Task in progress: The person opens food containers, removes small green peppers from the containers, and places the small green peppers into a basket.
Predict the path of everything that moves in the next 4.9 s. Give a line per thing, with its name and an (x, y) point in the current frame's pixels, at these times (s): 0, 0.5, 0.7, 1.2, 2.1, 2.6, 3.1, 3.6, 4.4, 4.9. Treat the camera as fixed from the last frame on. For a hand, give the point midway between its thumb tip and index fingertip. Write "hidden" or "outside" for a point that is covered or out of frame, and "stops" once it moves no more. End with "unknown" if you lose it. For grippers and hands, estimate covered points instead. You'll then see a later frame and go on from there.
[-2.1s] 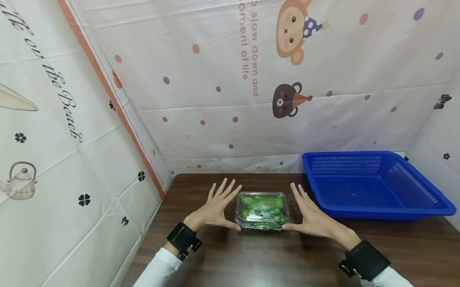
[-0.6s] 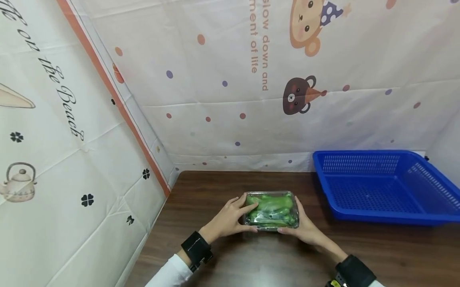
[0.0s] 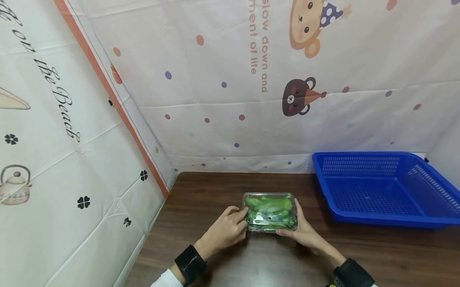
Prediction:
left hand: (247, 230) (247, 225) (247, 221) (246, 220) (250, 224) stops
right hand: (290, 217) (289, 216) (291, 217) (297, 230) (302, 228) (300, 187) (296, 175) (286, 179) (274, 221) (275, 223)

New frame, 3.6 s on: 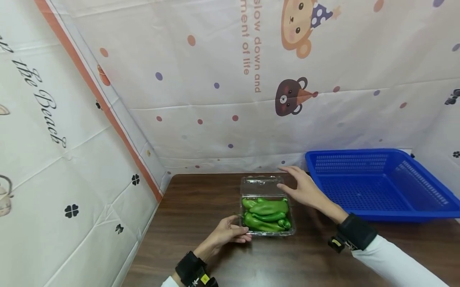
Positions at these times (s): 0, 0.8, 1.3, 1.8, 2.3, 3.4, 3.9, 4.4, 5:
slender dark green pepper: (270, 217) (270, 217) (267, 219) (270, 208) (300, 154) (329, 191) (330, 195) (329, 201) (329, 201)
right hand: (280, 179) (270, 221) (271, 223) (273, 212) (303, 155) (333, 187) (333, 197) (334, 180) (299, 147)

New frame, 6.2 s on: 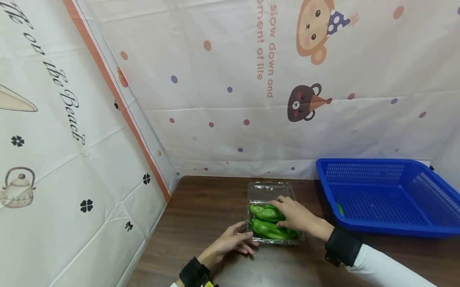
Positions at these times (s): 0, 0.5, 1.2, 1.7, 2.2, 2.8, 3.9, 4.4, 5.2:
plump light green pepper: (273, 214) (274, 214) (294, 151) (340, 140) (353, 147) (357, 167) hidden (348, 204) (348, 206)
right hand: (274, 218) (273, 216) (293, 151) (339, 135) (352, 138) (358, 160) unknown

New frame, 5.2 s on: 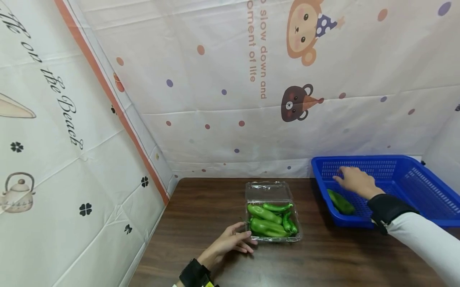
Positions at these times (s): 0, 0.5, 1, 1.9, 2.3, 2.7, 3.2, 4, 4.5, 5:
long green pepper with stem: (268, 227) (268, 227) (268, 227) (268, 227) (266, 227) (267, 226) (267, 215) (302, 161) (341, 168) (345, 184)
right hand: (341, 177) (315, 167) (285, 177) (265, 223) (264, 231) (265, 231) (263, 215) (301, 159) (338, 162) (344, 180)

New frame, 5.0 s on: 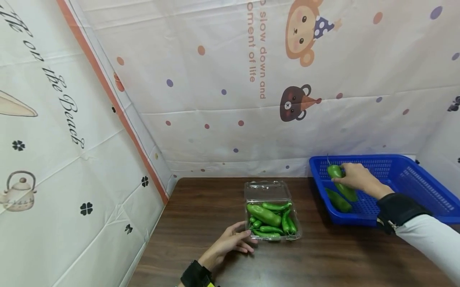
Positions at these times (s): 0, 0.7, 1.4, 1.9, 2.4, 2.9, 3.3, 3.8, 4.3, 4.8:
long green pepper with stem: (342, 183) (337, 195) (344, 200) stops
thick light green pepper: (264, 214) (264, 214) (264, 214) (264, 214) (264, 214) (264, 214) (260, 212) (260, 213) (260, 209) (265, 186)
right hand: (342, 178) (337, 194) (337, 184) (316, 162) (272, 177) (263, 215) (263, 217) (264, 217) (263, 211) (267, 186)

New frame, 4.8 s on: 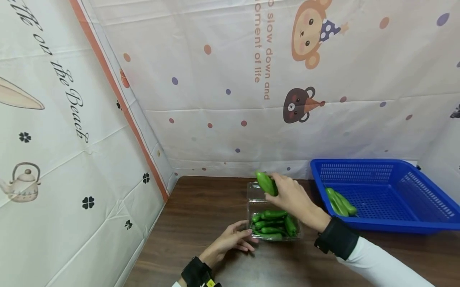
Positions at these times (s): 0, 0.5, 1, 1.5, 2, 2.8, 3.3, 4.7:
thick light green pepper: (268, 186) (289, 157) (330, 160) (344, 172) (339, 193) (353, 198) stops
right hand: (269, 186) (290, 158) (329, 155) (344, 171) (340, 190) (336, 179) (308, 170) (269, 222)

